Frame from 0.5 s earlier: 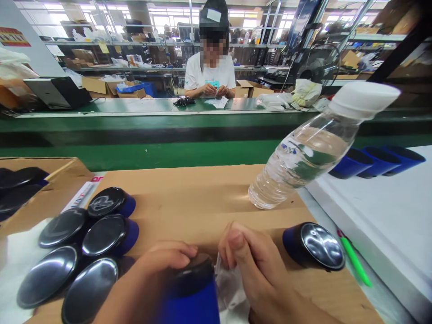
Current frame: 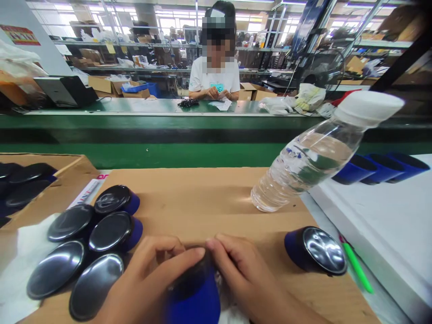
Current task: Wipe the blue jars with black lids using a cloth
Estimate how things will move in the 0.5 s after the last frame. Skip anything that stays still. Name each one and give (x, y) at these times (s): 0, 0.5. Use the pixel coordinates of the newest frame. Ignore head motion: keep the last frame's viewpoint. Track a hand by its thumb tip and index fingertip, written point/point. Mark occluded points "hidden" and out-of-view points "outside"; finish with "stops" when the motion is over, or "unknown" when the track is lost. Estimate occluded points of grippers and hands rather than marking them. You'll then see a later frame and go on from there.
blue jar with black lid: (193, 290) (172, 232)
white wiping cloth: (231, 309) (210, 283)
right hand: (206, 242)/(223, 274) (209, 247)/(199, 232)

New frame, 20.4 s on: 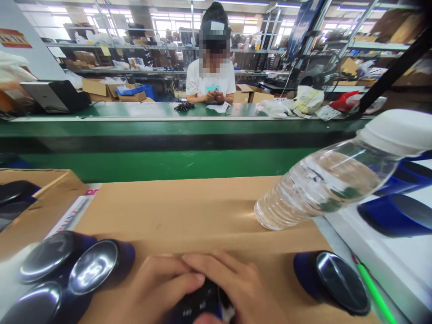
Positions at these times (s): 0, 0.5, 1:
blue jar with black lid: (197, 306) (192, 307) (66, 208)
white wiping cloth: (228, 312) (218, 321) outside
right hand: (203, 269)/(184, 254) (216, 256)/(192, 281) (214, 249)/(195, 291)

